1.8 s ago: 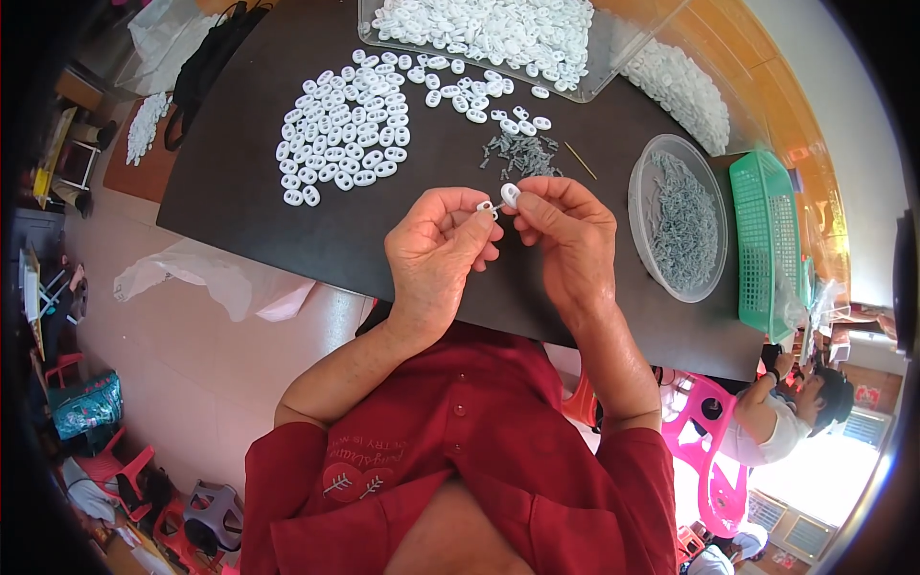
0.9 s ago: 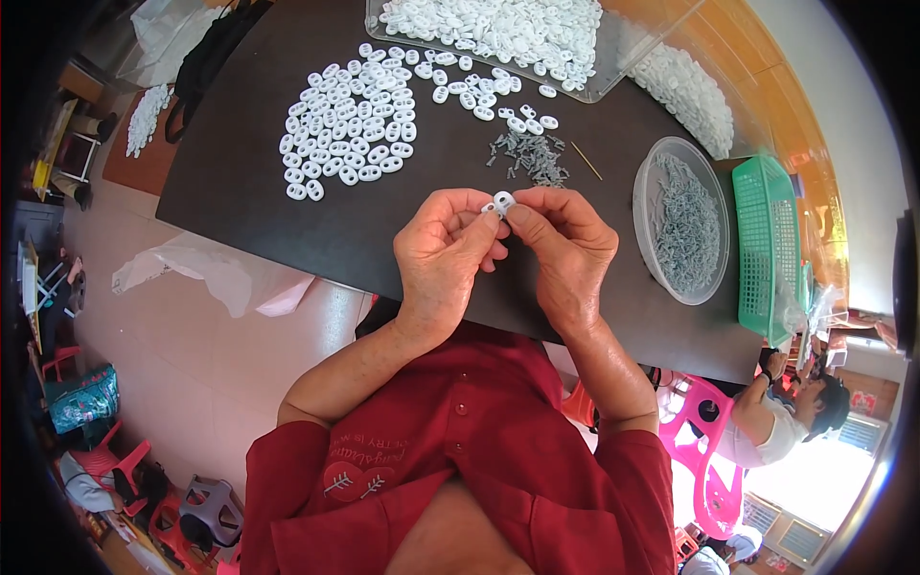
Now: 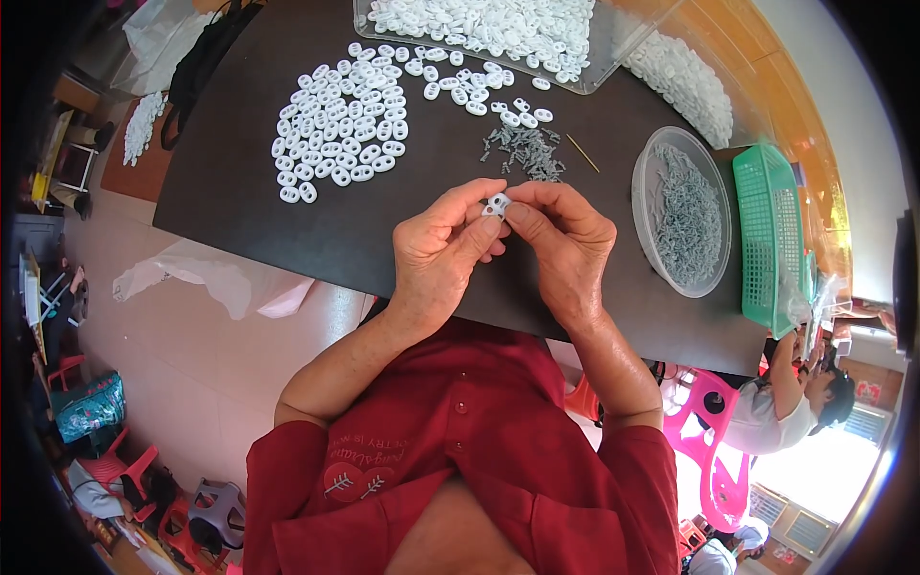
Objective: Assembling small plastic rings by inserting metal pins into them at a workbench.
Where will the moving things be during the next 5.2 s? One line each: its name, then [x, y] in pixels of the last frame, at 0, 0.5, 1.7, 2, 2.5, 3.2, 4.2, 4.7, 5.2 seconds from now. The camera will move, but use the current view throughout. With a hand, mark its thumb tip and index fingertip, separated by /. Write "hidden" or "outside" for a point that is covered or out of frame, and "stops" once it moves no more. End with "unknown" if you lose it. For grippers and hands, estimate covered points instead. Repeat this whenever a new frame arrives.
white oval two-hole shell: [499, 203] [498, 200] [496, 216] [493, 209] [487, 212] [491, 229] [715, 27] hidden hidden
left hand: [496, 220]/[499, 186] [485, 212]/[498, 185] [482, 219]/[491, 198] [481, 220]/[489, 191] [476, 220]/[486, 189] [479, 233]/[484, 220] [454, 189]/[455, 165] [478, 164]/[477, 158] [483, 154]/[474, 149]
right hand: [515, 210]/[512, 196] [498, 228]/[508, 195] [499, 231]/[507, 203] [499, 230]/[505, 198] [490, 226]/[499, 201] [488, 233]/[499, 217] [716, 23]/[721, 21] [634, 94]/[632, 82] [552, 161]/[545, 152]

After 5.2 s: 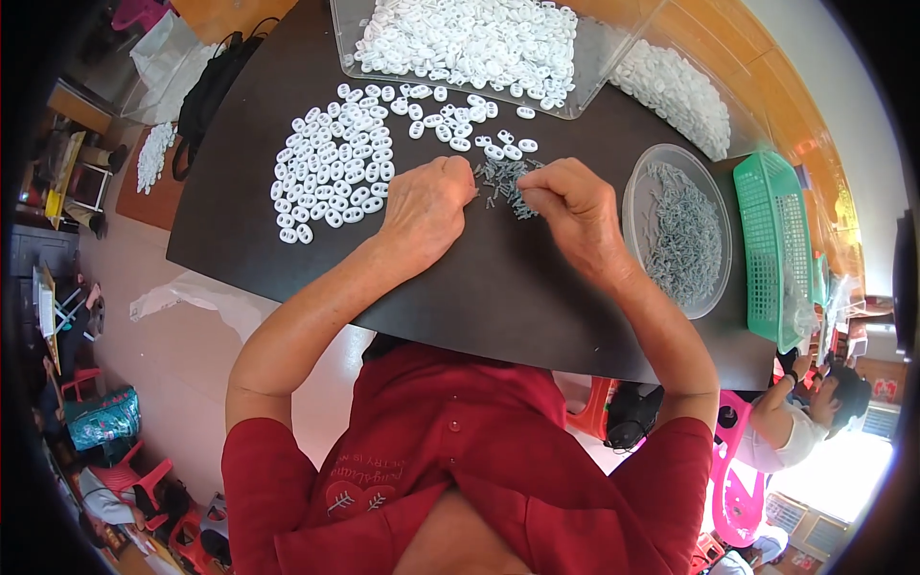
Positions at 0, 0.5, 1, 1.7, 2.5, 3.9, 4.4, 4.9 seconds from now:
small white plastic insert: [506, 137] [506, 137] hidden hidden hidden [468, 237] [452, 234] [466, 236]
small gray metal spring pin: hidden [494, 202] [558, 203] [573, 217] [551, 216] [474, 244] [478, 233] [477, 241]
left hand: [469, 190]/[460, 185] [490, 199]/[488, 222] [501, 128]/[509, 127] [507, 132]/[505, 132] [455, 165]/[456, 163] [465, 235]/[474, 218] [453, 232]/[462, 230] [462, 237]/[471, 237]
right hand: [535, 193]/[528, 185] [508, 209]/[505, 201] [567, 203]/[567, 201] [580, 222]/[580, 217] [561, 221]/[560, 215] [483, 244]/[482, 239] [490, 233]/[488, 225] [490, 239]/[486, 235]

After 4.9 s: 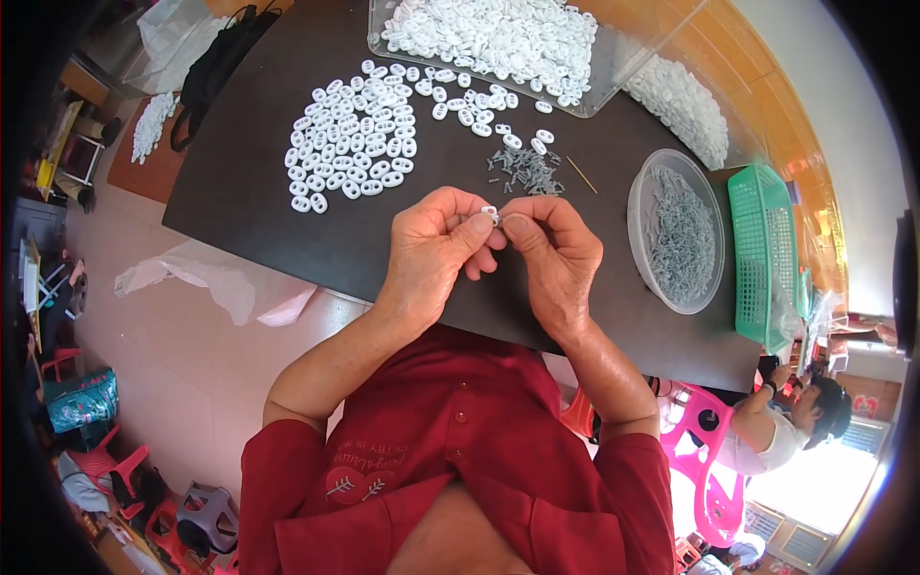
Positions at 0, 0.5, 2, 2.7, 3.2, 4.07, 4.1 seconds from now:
white oval two-hole shell: [545, 137] [545, 137] [545, 137] [545, 137] [544, 137] [509, 201] [506, 205]
small white plastic insert: [490, 214] [492, 216] [482, 215] [474, 211] [472, 206] [477, 192] [480, 194]
small gray metal spring pin: [500, 220] [501, 220] [489, 216] [482, 213] [485, 206] [490, 189] [492, 191]
left hand: [486, 215]/[492, 217] [491, 217]/[494, 218] [478, 216]/[484, 208] [472, 211]/[481, 205] [468, 205]/[475, 201] [472, 193]/[478, 186] [473, 193]/[479, 187]
right hand: [513, 219]/[508, 215] [512, 218]/[509, 212] [499, 221]/[496, 210] [495, 216]/[493, 214] [556, 131]/[555, 122] [524, 186]/[510, 189] [521, 187]/[508, 193]

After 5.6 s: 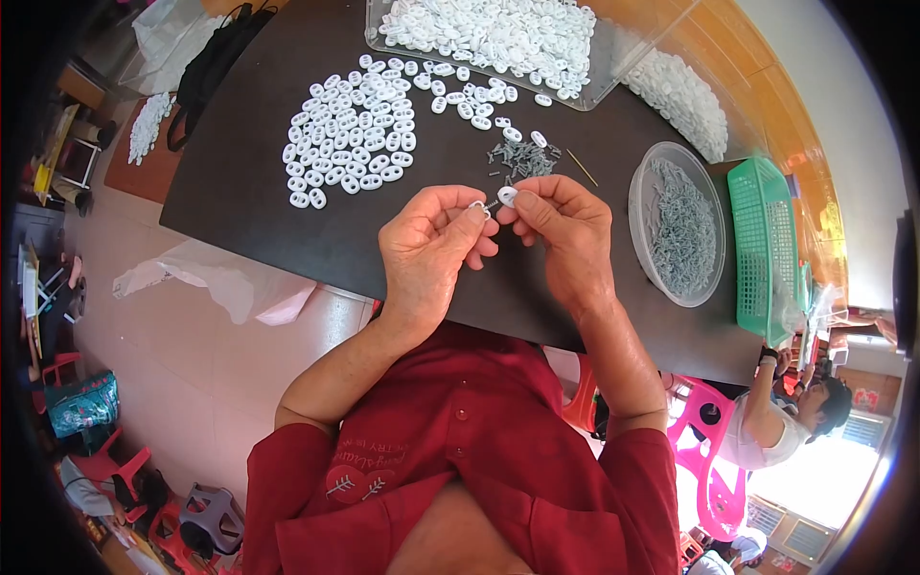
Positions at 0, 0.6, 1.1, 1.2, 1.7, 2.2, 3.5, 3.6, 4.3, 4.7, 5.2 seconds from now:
white oval two-hole shell: [507, 196] [496, 188] [488, 193] [487, 194] [481, 199] [480, 205] [489, 211] [490, 212] [492, 215] [491, 219] [483, 222]
small white plastic insert: [480, 210] [480, 210] [475, 212] [476, 211] [474, 210] [476, 213] [487, 224] [487, 226] [489, 228] [489, 232] [484, 235]
left hand: [476, 209]/[482, 197] [477, 209]/[481, 200] [472, 209]/[476, 201] [472, 209]/[476, 200] [470, 209]/[477, 202] [478, 218]/[486, 188] [476, 220]/[484, 193] [476, 222]/[483, 192] [477, 220]/[486, 197] [481, 229]/[486, 198] [474, 230]/[478, 210]
right hand: [523, 193]/[516, 192] [515, 185]/[505, 188] [509, 188]/[501, 192] [508, 190]/[501, 192] [501, 199]/[497, 197] [499, 205]/[495, 199] [491, 233]/[495, 201] [490, 233]/[494, 202] [494, 238]/[498, 206] [496, 237]/[499, 207] [485, 240]/[491, 209]

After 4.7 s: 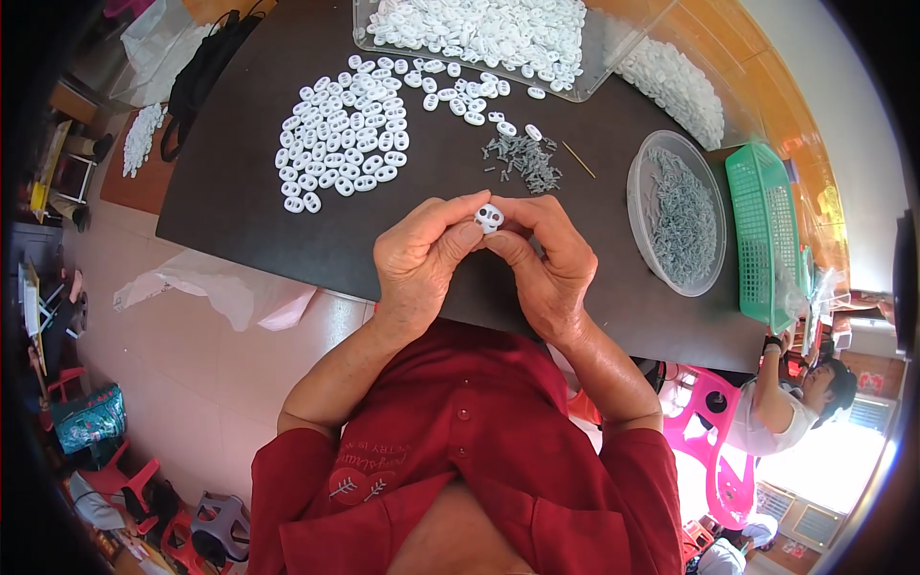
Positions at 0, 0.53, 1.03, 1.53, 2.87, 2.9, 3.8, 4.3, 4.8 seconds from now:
white oval two-hole shell: [489, 216] [481, 220] [477, 219] [471, 224] [469, 232] [469, 233] [630, 136] [701, 186] [744, 225]
small white plastic insert: [487, 229] [482, 233] [478, 232] [474, 235] [469, 242] [470, 243] hidden hidden hidden
left hand: [478, 226]/[482, 195] [472, 228]/[475, 207] [466, 229]/[471, 200] [464, 234]/[467, 205] [459, 232]/[465, 218] [459, 233]/[466, 219] [458, 237]/[455, 202] [452, 190]/[456, 173] [449, 184]/[454, 166]
right hand: [495, 233]/[496, 203] [483, 237]/[488, 205] [478, 239]/[483, 202] [472, 243]/[480, 209] [467, 240]/[476, 216] [467, 239]/[477, 216] [642, 147]/[650, 129] [610, 104]/[607, 95] [678, 148]/[679, 141]

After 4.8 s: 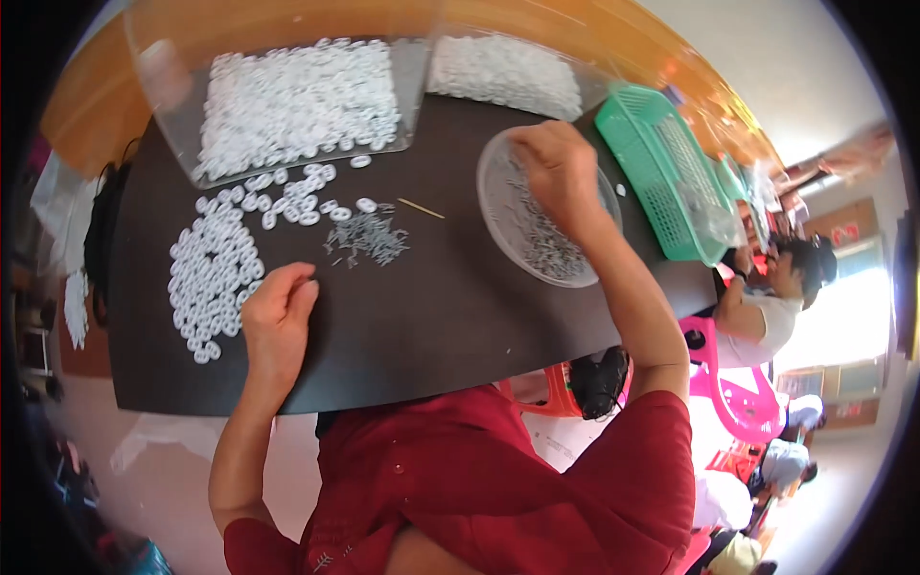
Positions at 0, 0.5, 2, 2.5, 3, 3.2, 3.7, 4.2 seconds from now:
small white plastic insert: [328, 207] [328, 207] [328, 207] [327, 204] [325, 200] [307, 253] [310, 298] [317, 306]
left hand: [310, 289]/[309, 270] [307, 287]/[305, 271] [311, 253]/[313, 236] [326, 200]/[332, 196] [313, 206]/[310, 202] [304, 263]/[304, 252] [311, 305]/[306, 297] [319, 315]/[315, 306]
right hand: [518, 146]/[516, 138] [626, 195]/[621, 186] [382, 242]/[374, 236] [414, 241]/[407, 232] [381, 257]/[374, 252] [369, 267]/[358, 261] [362, 271]/[348, 264] [355, 272]/[348, 266]

